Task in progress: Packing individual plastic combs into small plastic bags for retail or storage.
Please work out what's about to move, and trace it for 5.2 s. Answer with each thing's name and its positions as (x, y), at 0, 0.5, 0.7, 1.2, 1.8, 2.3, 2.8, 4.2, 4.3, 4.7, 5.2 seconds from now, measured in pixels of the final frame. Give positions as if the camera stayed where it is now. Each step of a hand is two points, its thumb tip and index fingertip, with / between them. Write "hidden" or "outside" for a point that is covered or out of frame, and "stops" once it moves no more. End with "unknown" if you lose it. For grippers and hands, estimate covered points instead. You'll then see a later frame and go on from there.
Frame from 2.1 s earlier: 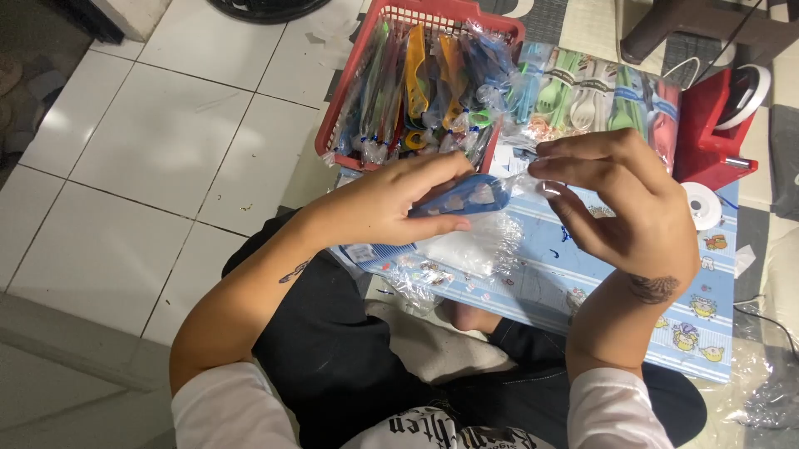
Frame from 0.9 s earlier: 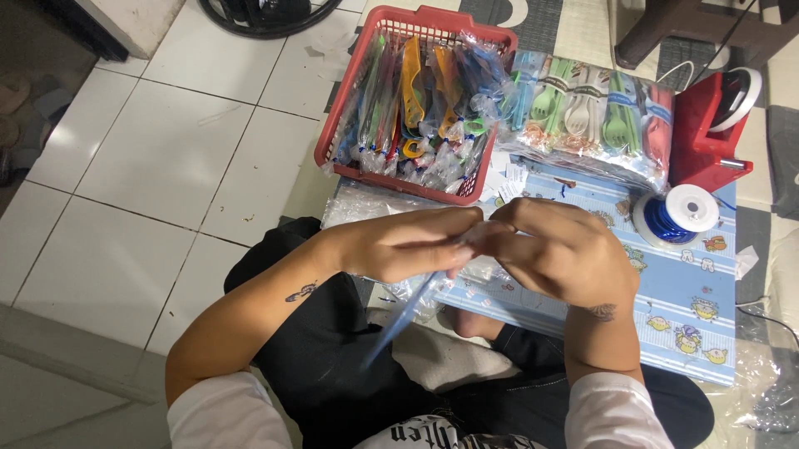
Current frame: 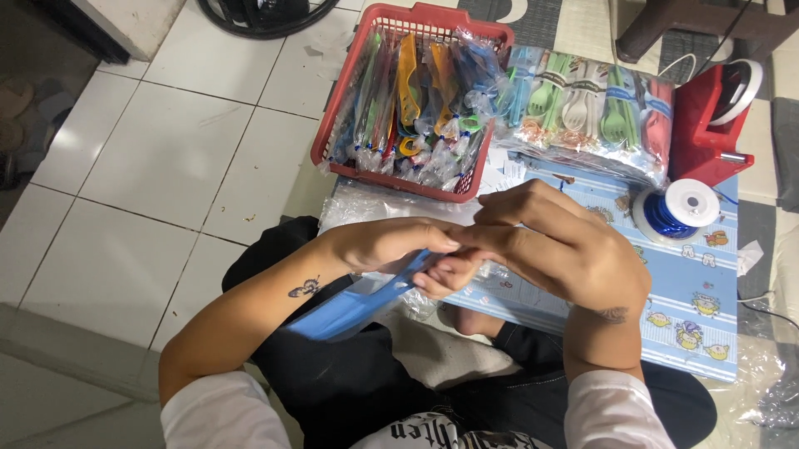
blue comb in clear plastic bag: (362, 299) (387, 306) (398, 284) (456, 360) (471, 323) (469, 374) (468, 373) (460, 249) (469, 253) (471, 276) (446, 328)
blue twist tie: hidden hidden hidden hidden hidden (582, 227) (581, 225) hidden hidden hidden (468, 248)
left hand: (452, 246)/(434, 267) (464, 254)/(476, 255) (464, 268)/(457, 249) (484, 329)/(472, 315) (472, 295)/(472, 287) (481, 331)/(467, 330) (479, 331)/(455, 327) (449, 227)/(450, 219) (441, 224)/(445, 219) (446, 234)/(462, 216) (460, 244)/(463, 251)
right hand: (471, 247)/(462, 231) (483, 232)/(497, 224) (480, 237)/(493, 228) (504, 316)/(518, 284) (558, 301)/(573, 277) (596, 222)/(581, 199) (597, 224)/(589, 215) (481, 237)/(471, 187) (480, 240)/(471, 193) (478, 238)/(461, 212) (473, 231)/(480, 226)

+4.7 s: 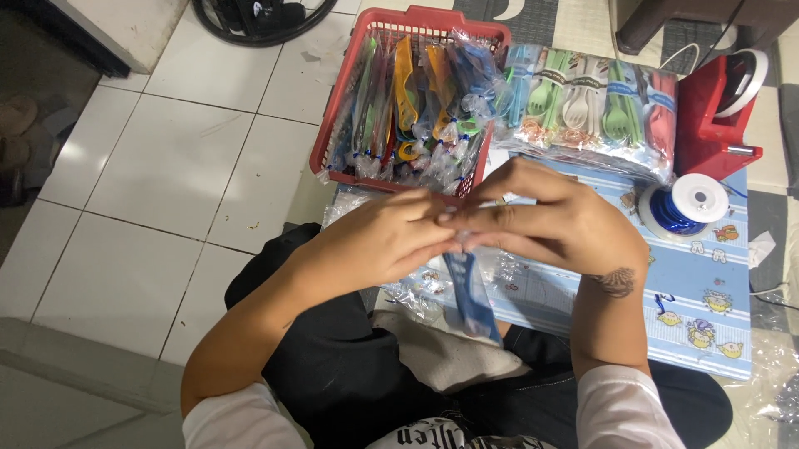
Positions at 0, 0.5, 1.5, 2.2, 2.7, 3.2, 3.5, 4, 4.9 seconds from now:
blue comb in clear plastic bag: (469, 289) (444, 345) (435, 327) (433, 326) (426, 271) (456, 272) (431, 316) (436, 316) (384, 290)
blue twist tie: hidden (465, 263) (480, 282) (470, 296) (461, 273) (465, 264) (471, 263) (456, 242) (457, 240)
left hand: (444, 247)/(458, 228) (457, 258)/(460, 264) (463, 288)/(492, 255) (461, 311)/(477, 292) (455, 294)/(432, 273) (458, 274)/(446, 269) (455, 280)/(445, 263) (456, 262)/(431, 247) (438, 249)/(443, 244)
right hand: (475, 252)/(457, 226) (469, 245)/(475, 241) (471, 284)/(491, 298) (469, 308)/(477, 322) (464, 282)/(484, 275) (472, 267)/(485, 259) (483, 282)/(496, 275) (482, 249)/(485, 249) (467, 236)/(468, 220)

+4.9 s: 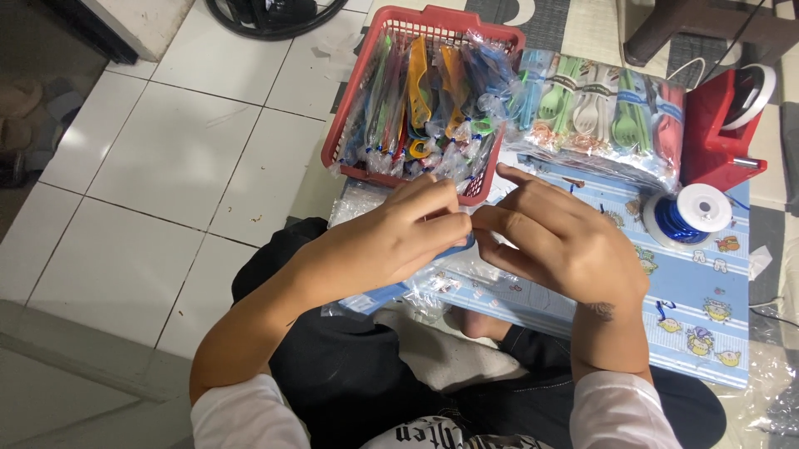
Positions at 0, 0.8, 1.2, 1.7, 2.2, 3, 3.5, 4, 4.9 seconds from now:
blue comb in clear plastic bag: (397, 284) (408, 286) (461, 265) (468, 254) (466, 250) (480, 244) (483, 240) (465, 202) (446, 208)
blue twist tie: (472, 237) (476, 244) (474, 262) hidden hidden hidden hidden (463, 188) hidden
left hand: (452, 245)/(458, 239) (460, 260)/(459, 247) (461, 263)/(463, 246) (462, 248)/(475, 231) (463, 229)/(475, 214) (466, 221)/(484, 195) (473, 219)/(480, 212) (443, 192)/(444, 174) (442, 213)/(456, 207)
right hand: (482, 233)/(484, 218) (484, 251)/(488, 232) (468, 299)/(490, 265) (462, 295)/(485, 254) (472, 234)/(500, 240) (486, 214)/(501, 215) (491, 210)/(510, 209) (489, 213)/(495, 205) (475, 233)/(471, 196)

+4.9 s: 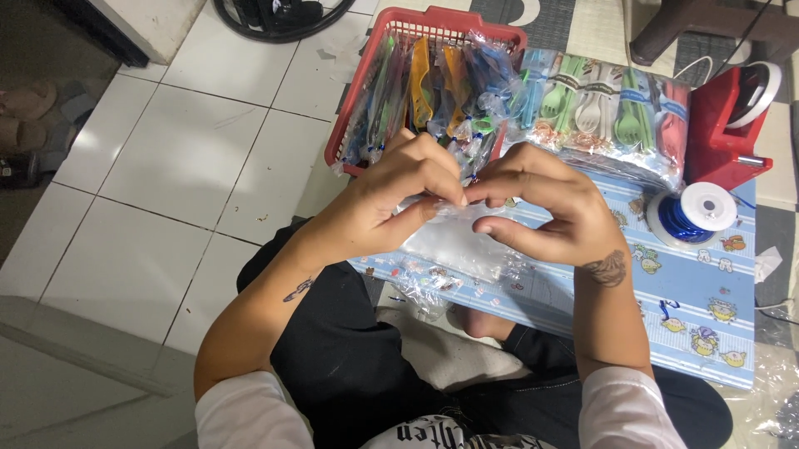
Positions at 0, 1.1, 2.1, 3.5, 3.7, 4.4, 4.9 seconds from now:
blue comb in clear plastic bag: (447, 207) (477, 242) (425, 281) (472, 75) (491, 73) stops
clear plastic bag: hidden hidden hidden (428, 232) (428, 232) (434, 236) (461, 234)
left hand: (444, 212)/(457, 205) (472, 259)/(489, 222) (465, 257)/(503, 253) (391, 159)/(399, 147) (401, 169)/(404, 161) (446, 241)/(449, 239) (466, 227)/(470, 207)
right hand: (476, 232)/(473, 195) (502, 240)/(514, 221) (530, 258)/(515, 230) (482, 122)/(483, 113) (489, 131)/(474, 114) (556, 215)/(552, 197) (534, 234)/(538, 202)

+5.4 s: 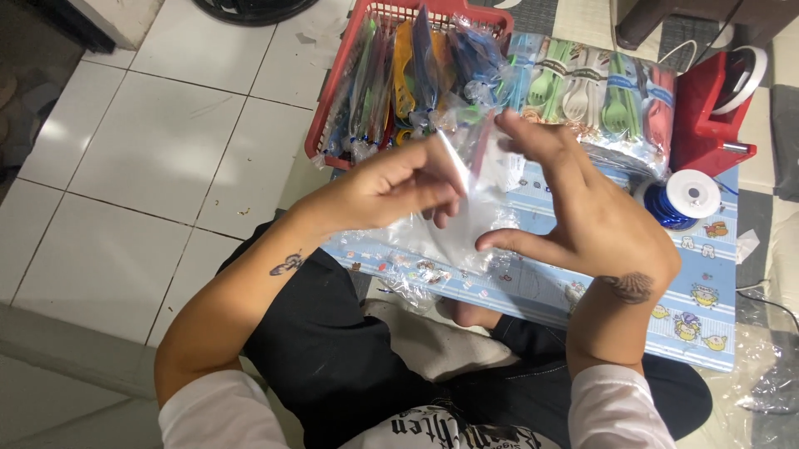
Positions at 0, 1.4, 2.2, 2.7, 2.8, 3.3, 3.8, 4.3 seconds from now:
clear plastic bag: (472, 181) (531, 249) (504, 252) (502, 250) (501, 251) (503, 256) (493, 276) (504, 285)
red comb: hidden hidden hidden hidden hidden (369, 162) (429, 261) (428, 228)
left hand: (448, 198)/(457, 192) (393, 153)/(409, 148) (371, 146)/(375, 139) (370, 135)/(377, 136) (372, 131)/(379, 133) (324, 123)/(324, 123) (428, 199)/(433, 192) (425, 170)/(428, 168)
right hand: (489, 253)/(516, 118) (561, 229)/(585, 120) (552, 231)/(558, 139) (544, 227)/(549, 141) (545, 229)/(551, 147) (514, 228)/(501, 149) (463, 248)/(459, 222) (452, 243)/(464, 237)

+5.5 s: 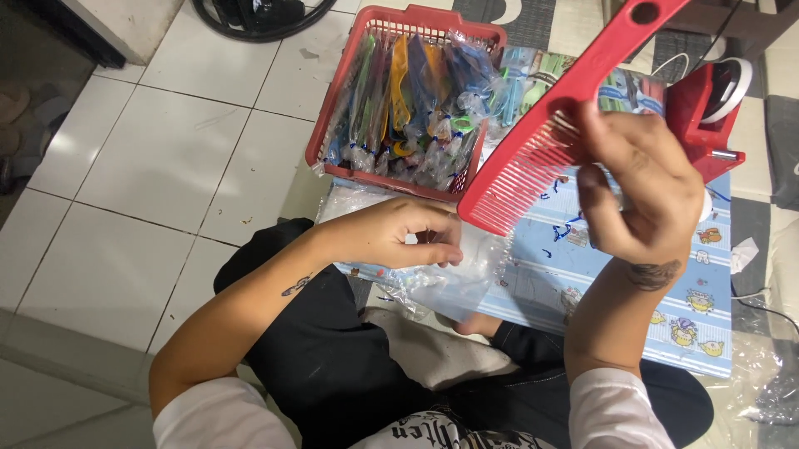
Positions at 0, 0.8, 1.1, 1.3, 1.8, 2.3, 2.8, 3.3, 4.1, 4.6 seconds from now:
clear plastic bag: (464, 268) (460, 259) (462, 247) (465, 244) (465, 237) (456, 242) (472, 234) (443, 244) (427, 242) (429, 240)
red comb: (562, 118) (578, 112) (588, 118) (595, 119) (487, 147) (450, 256) (465, 246) (428, 252) (406, 262) (408, 261)
left hand: (448, 261)/(451, 261) (451, 245)/(449, 249) (450, 235)/(449, 244) (449, 233)/(446, 239) (443, 221)/(439, 226) (445, 208)/(472, 205) (440, 221)/(463, 191) (430, 215)/(445, 213) (428, 217)/(442, 224) (427, 212)/(442, 216)
right hand: (593, 171)/(587, 112) (550, 176)/(583, 129) (554, 193)/(587, 144) (561, 187)/(596, 141) (508, 227)/(491, 203) (494, 233)/(494, 164) (494, 213)/(518, 145) (541, 180)/(537, 153) (486, 183)/(478, 166) (508, 180)/(495, 173)

